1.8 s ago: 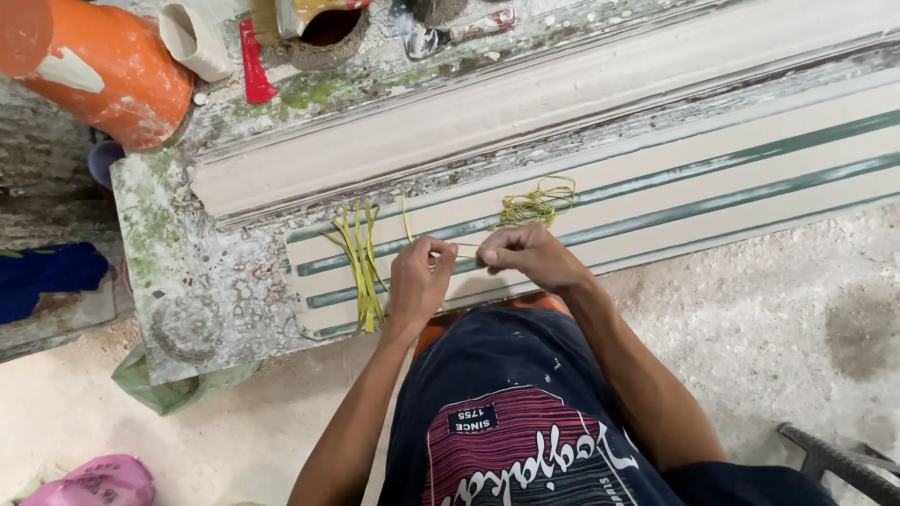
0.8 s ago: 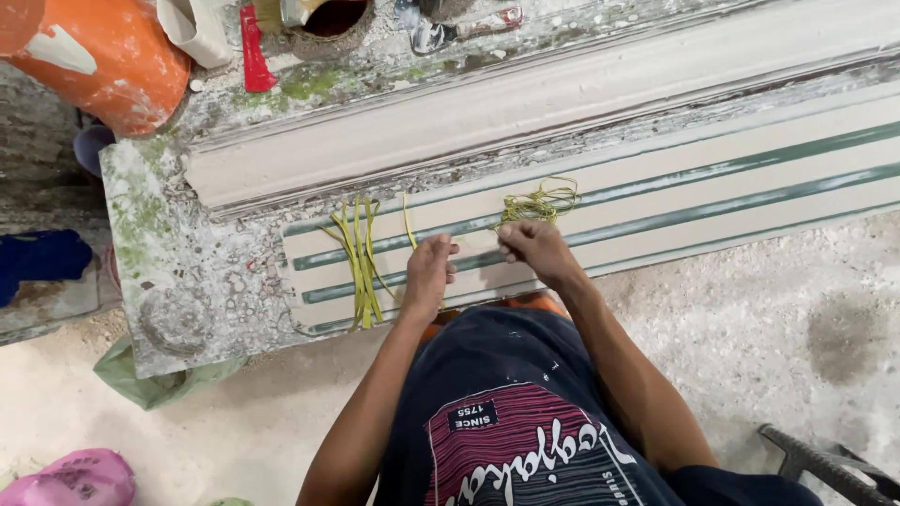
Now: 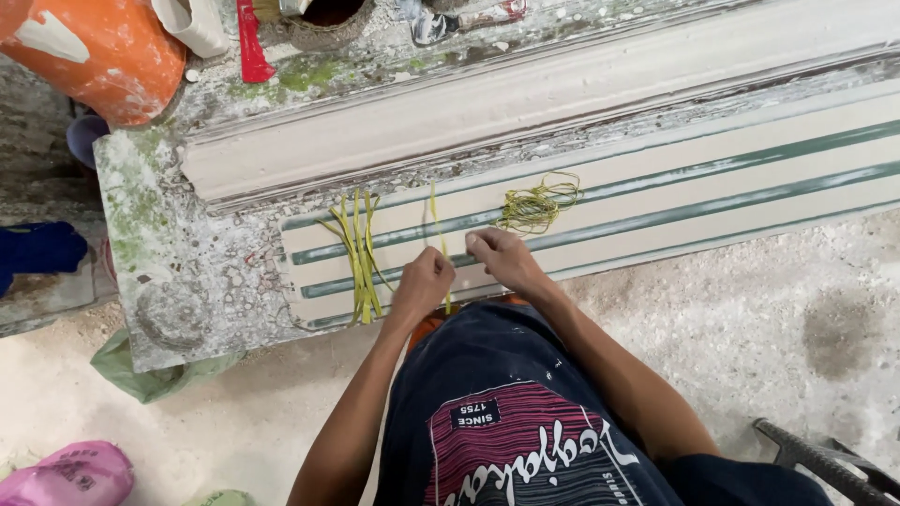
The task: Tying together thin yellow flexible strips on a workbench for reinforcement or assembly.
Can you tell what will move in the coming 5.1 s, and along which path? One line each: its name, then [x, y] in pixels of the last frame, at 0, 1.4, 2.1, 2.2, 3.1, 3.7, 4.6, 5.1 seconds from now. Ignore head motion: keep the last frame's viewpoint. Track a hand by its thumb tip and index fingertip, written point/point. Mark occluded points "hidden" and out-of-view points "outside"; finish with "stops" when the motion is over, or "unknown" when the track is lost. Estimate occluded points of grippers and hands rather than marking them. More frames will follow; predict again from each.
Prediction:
single yellow strip: [443, 249] [501, 242] [462, 256] [466, 264] [436, 265] [440, 263] [422, 266] [398, 272]
left hand: [446, 268]/[443, 275] [459, 290]/[461, 304] [430, 258]/[426, 249] [453, 270]/[438, 240] [459, 263]/[459, 259] [454, 244]/[455, 257] [470, 271]/[441, 258] [456, 252]/[467, 239]
right hand: [467, 239]/[465, 241] [572, 183]/[555, 183] [538, 198]/[524, 213] [493, 229]/[499, 264] [478, 281]/[473, 261] [462, 274]/[458, 262] [466, 265]/[463, 263] [472, 254]/[470, 255]

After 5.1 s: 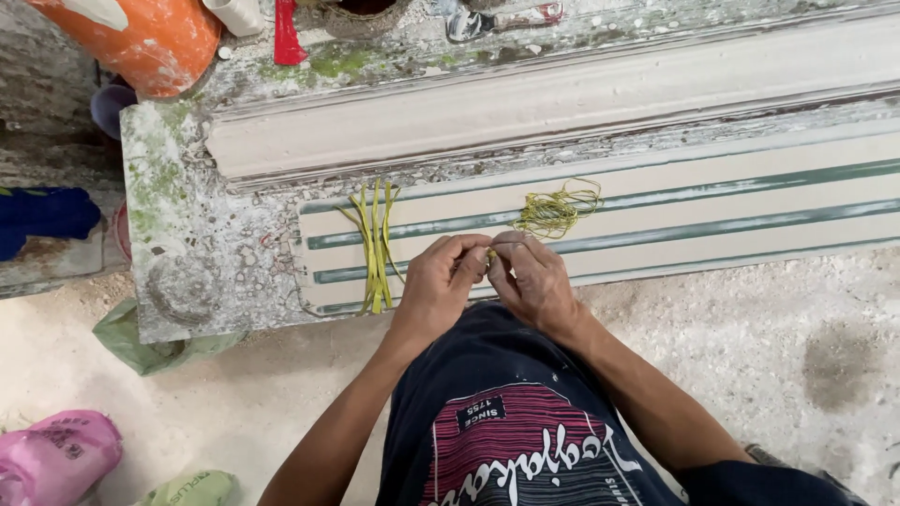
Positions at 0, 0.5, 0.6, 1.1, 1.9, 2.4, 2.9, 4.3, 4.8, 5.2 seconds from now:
single yellow strip: [489, 260] [481, 265] [480, 260] [476, 253] [492, 248] [466, 246] [473, 241] [475, 238] [509, 248] [533, 232]
left hand: [477, 250]/[488, 237] [469, 260]/[479, 263] [468, 260]/[474, 266] [462, 245]/[462, 247] [482, 252]/[481, 256] [454, 243]/[448, 248] [455, 237]/[450, 249] [464, 230]/[453, 233] [510, 252]/[508, 264] [461, 237]/[455, 238]
right hand: [492, 253]/[490, 253] [491, 261]/[480, 256] [493, 260]/[481, 248] [480, 263]/[490, 259] [484, 236]/[496, 237] [481, 255]/[478, 263] [491, 253]/[487, 256] [490, 258]/[484, 258] [506, 225]/[517, 225] [544, 221]/[543, 227]

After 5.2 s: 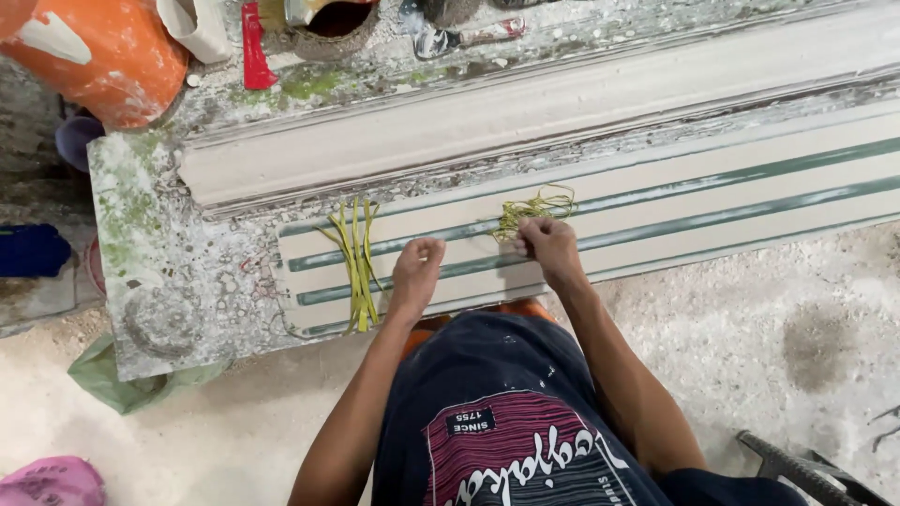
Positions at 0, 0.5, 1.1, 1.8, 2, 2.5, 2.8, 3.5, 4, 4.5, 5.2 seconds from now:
bundle of straight yellow strips: [359, 266] [351, 267] [328, 269] [371, 263] [384, 256] [630, 110] outside outside outside hidden hidden
left hand: [441, 241]/[435, 243] [383, 272]/[346, 275] [368, 284]/[356, 275] [356, 272]/[353, 278] [383, 263]/[384, 269] [503, 214]/[504, 211] [559, 196]/[554, 185] [532, 268]/[524, 266] [505, 217]/[485, 195] [532, 231]/[535, 186] [507, 240]/[513, 205]
right hand: [521, 221]/[521, 228] [497, 239]/[503, 240] [339, 271]/[368, 274] [386, 246]/[384, 255] [387, 232]/[390, 250] [625, 97]/[612, 115] outside outside [591, 156]/[584, 151] [566, 216]/[560, 183] [540, 214]/[545, 196]

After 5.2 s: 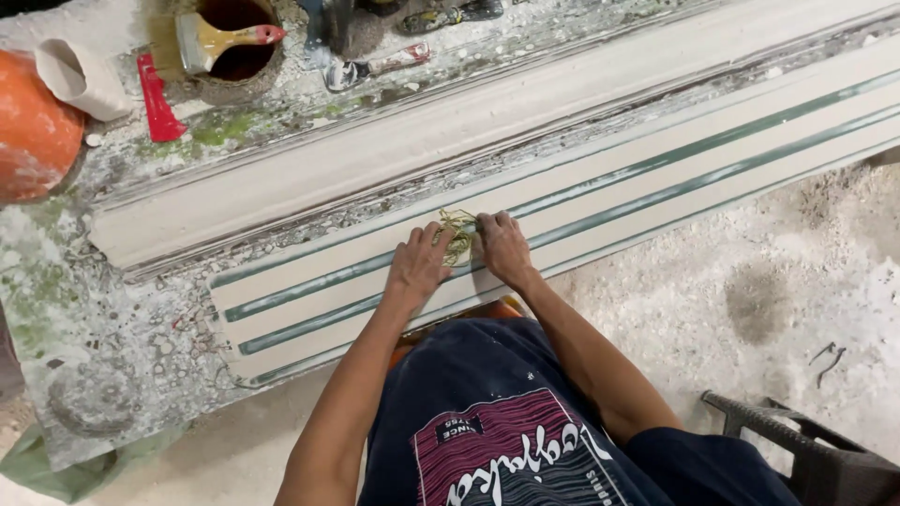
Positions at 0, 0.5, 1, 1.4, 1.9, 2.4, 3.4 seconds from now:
tangled bunch of yellow loops: [454, 239] [457, 234] [458, 235] [407, 244] [360, 320] [167, 431] outside
left hand: [449, 270]/[449, 234] [449, 260]/[442, 238] [435, 251]/[427, 243] [406, 253]/[385, 251] [360, 321]/[373, 332] [164, 435]/[176, 428] outside
right hand: [476, 239]/[479, 220] [477, 229]/[482, 226] [489, 234]/[499, 239] [476, 238]/[482, 247] [462, 246]/[466, 244] [242, 339]/[257, 334] outside

